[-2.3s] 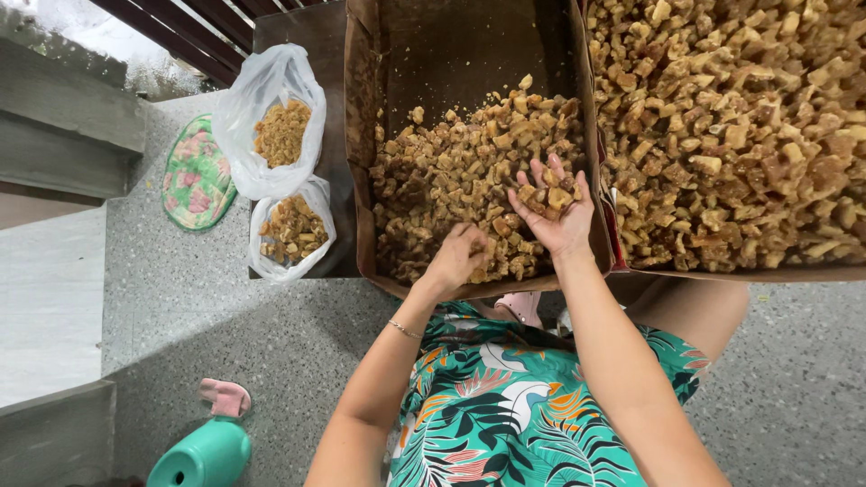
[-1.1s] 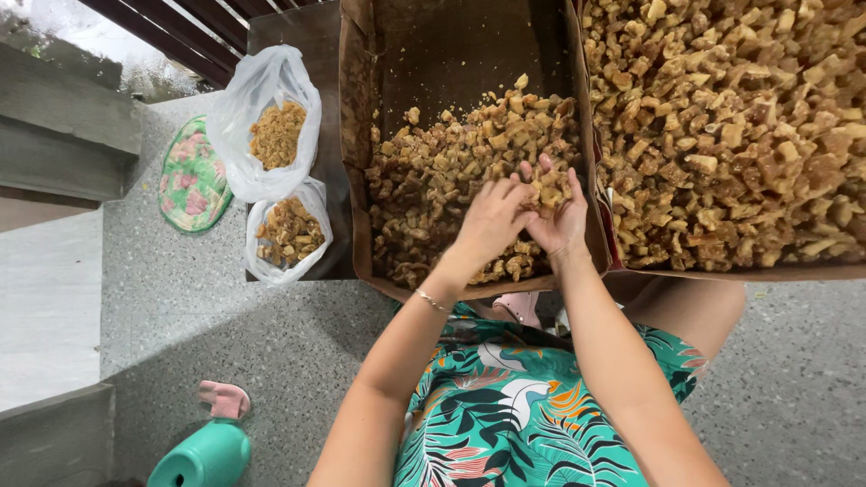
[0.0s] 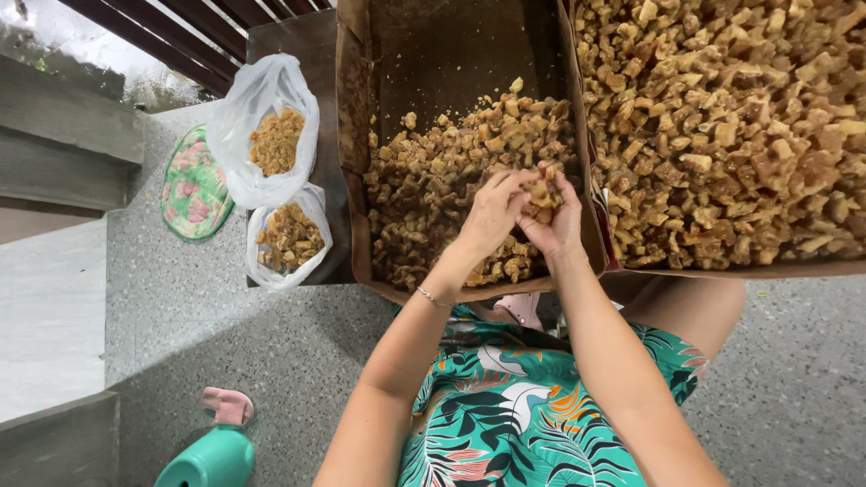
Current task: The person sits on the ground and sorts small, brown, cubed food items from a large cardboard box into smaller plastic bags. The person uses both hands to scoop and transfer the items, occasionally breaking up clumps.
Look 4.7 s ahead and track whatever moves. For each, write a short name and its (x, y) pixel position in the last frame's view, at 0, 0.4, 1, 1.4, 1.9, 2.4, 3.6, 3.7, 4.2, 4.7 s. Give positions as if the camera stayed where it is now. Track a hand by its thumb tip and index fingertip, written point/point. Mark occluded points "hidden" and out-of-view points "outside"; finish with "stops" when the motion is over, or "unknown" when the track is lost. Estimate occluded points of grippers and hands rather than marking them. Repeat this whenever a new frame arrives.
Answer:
left hand: (523, 194)/(532, 173) (494, 238)/(492, 217) (481, 243)/(476, 205) (478, 238)/(476, 219) (519, 215)/(524, 190) (528, 232)/(535, 211) (351, 170)/(343, 155) (361, 168)/(356, 153) (464, 174)/(432, 131) (473, 216)/(473, 183)
right hand: (560, 173)/(542, 165) (570, 171)/(556, 164) (571, 170)/(558, 164) (569, 171)/(557, 163) (540, 179)/(522, 178) (561, 173)/(546, 167) (651, 189)/(655, 180) (648, 186)/(653, 179) (568, 186)/(573, 170) (542, 168)/(534, 159)

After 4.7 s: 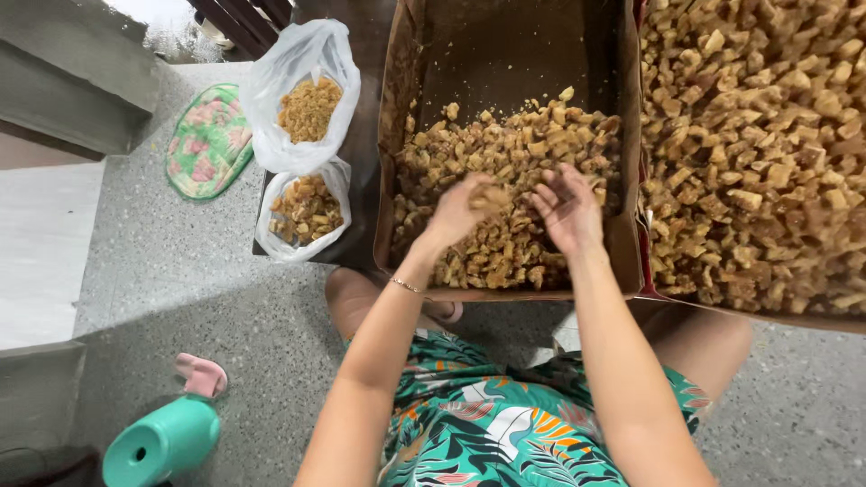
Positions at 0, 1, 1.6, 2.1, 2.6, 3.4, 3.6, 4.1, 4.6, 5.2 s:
handful of brown food cubes: hidden (533, 196) (541, 198) (530, 202) (533, 199) (554, 193) (554, 192) (552, 200) (550, 200) (545, 199)
left hand: (490, 214)/(493, 182) (521, 198)/(523, 177) (525, 182)/(537, 159) (520, 186)/(522, 166) (514, 173)/(524, 167) (493, 228)/(483, 203) (465, 224)/(470, 198) (549, 173)/(556, 159) (529, 182)/(543, 152) (533, 166)/(532, 127)
right hand: (565, 175)/(558, 166) (564, 174)/(536, 174) (575, 170)/(535, 165) (533, 179)/(523, 179) (548, 180)/(541, 165) (596, 176)/(566, 160) (588, 176)/(560, 160) (579, 175)/(548, 163) (577, 173)/(549, 160) (572, 175)/(541, 164)

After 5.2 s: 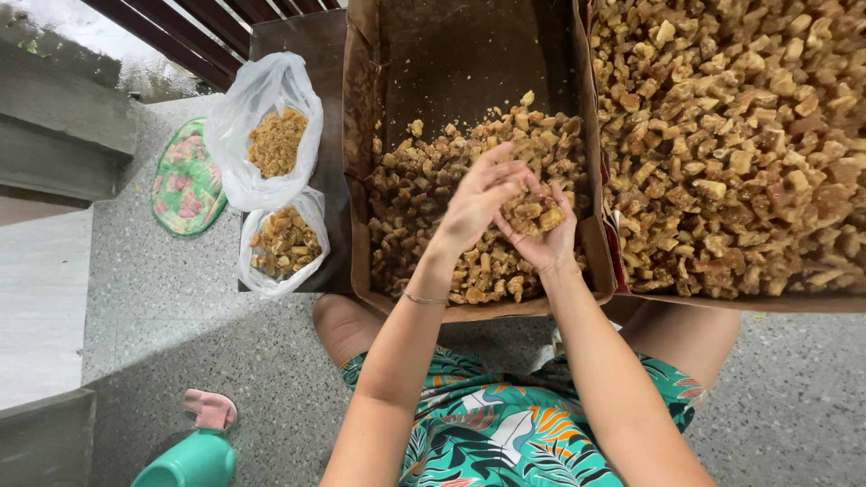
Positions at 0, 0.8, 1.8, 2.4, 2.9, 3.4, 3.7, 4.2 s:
handful of brown food cubes: (533, 212) (535, 214) (531, 217) (529, 218) (646, 139) hidden hidden hidden
single brown food chunk: hidden hidden hidden hidden (482, 187) (512, 197) (509, 203) (535, 199)
left hand: (516, 184)/(512, 144) (449, 239)/(450, 213) (529, 178)/(540, 161) (515, 202)/(525, 184) (470, 192)/(483, 185) (495, 196)/(505, 189) (494, 199)/(503, 196) (513, 221)/(521, 212)
right hand: (558, 186)/(527, 177) (557, 187)/(535, 176) (549, 192)/(522, 180) (543, 188)/(513, 182) (700, 103)/(649, 114) (563, 158)/(545, 160) (523, 194)/(511, 196) (546, 193)/(528, 196)

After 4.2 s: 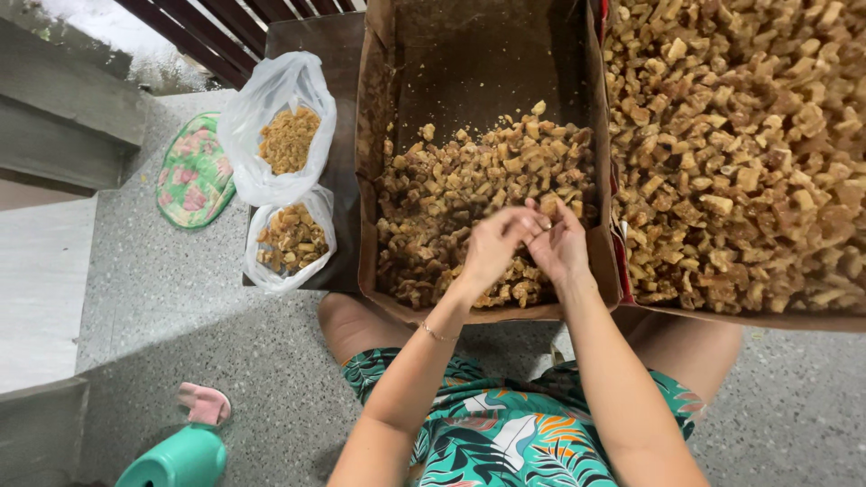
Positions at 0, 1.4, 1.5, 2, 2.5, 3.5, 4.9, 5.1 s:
handful of brown food cubes: hidden (550, 208) (547, 212) (547, 211) (547, 211) (552, 220) (572, 216) (569, 213)
left hand: (526, 226)/(534, 217) (529, 215)/(539, 193) (519, 219)/(529, 191) (523, 207)/(527, 170) (525, 202)/(536, 176) (537, 201)/(531, 195) (536, 223)/(543, 184) (513, 240)/(504, 211)
right hand: (559, 200)/(541, 202) (562, 197)/(529, 189) (566, 194)/(532, 185) (572, 191)/(535, 182) (582, 193)/(535, 188) (568, 194)/(541, 190) (605, 196)/(584, 188) (602, 195)/(581, 186)

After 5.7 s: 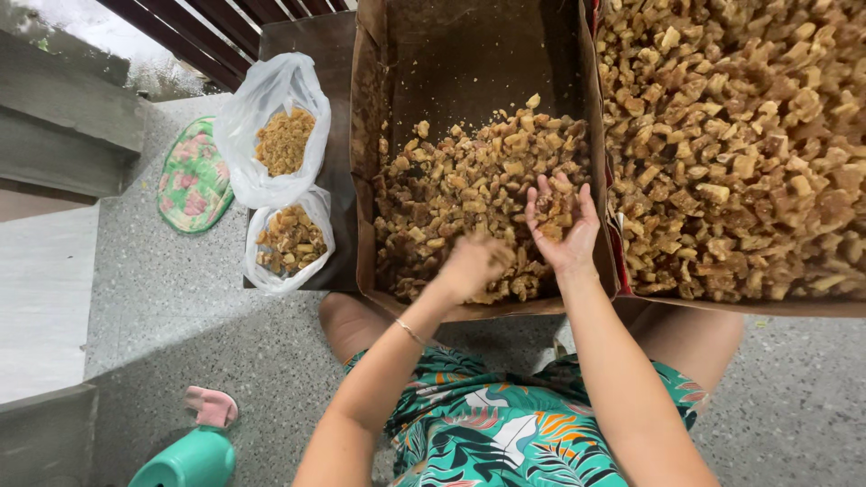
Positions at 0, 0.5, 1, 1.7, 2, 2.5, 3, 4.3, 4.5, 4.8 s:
left hand: (499, 265)/(503, 262) (536, 181)/(544, 168) (519, 184)/(530, 167) (542, 185)/(558, 177) (479, 167)/(486, 146) (470, 214)/(470, 207) (531, 225)/(554, 200) (532, 193)/(537, 172) (560, 208)/(568, 177) (532, 208)/(548, 182)

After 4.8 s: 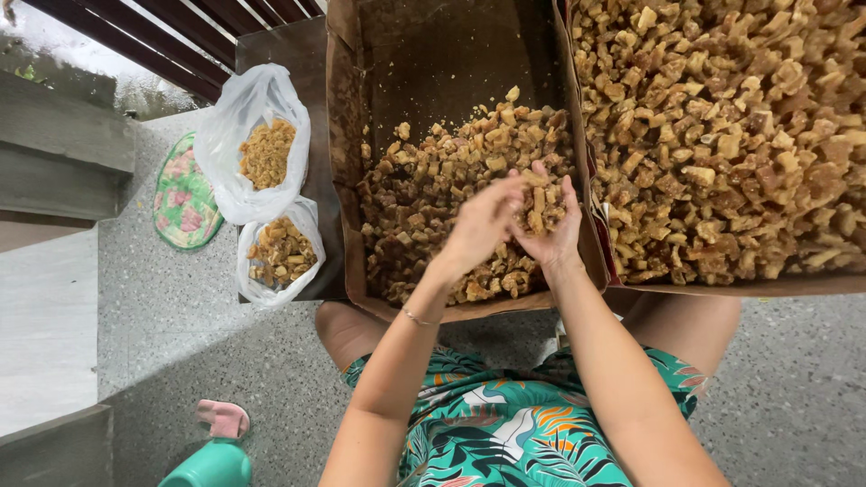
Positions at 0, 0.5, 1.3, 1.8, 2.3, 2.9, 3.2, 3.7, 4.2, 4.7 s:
handful of brown food cubes: (540, 206) (571, 186) hidden hidden hidden hidden hidden hidden hidden hidden
left hand: (514, 208)/(527, 181) (492, 245)/(468, 207) (499, 262)/(487, 216) (489, 208)/(491, 208) (498, 188)/(514, 163) (435, 233)/(408, 201) (445, 247)/(429, 220) (454, 213)/(462, 204) (516, 178)/(529, 157) (473, 180)/(477, 166)
right hand: (568, 176)/(532, 161) (607, 153)/(573, 161) (629, 117)/(615, 126) (559, 174)/(535, 175) (567, 176)/(522, 165) (576, 177)/(533, 170) (555, 178)/(526, 167) (560, 176)/(521, 168) (556, 181)/(516, 175) (562, 175)/(521, 166)

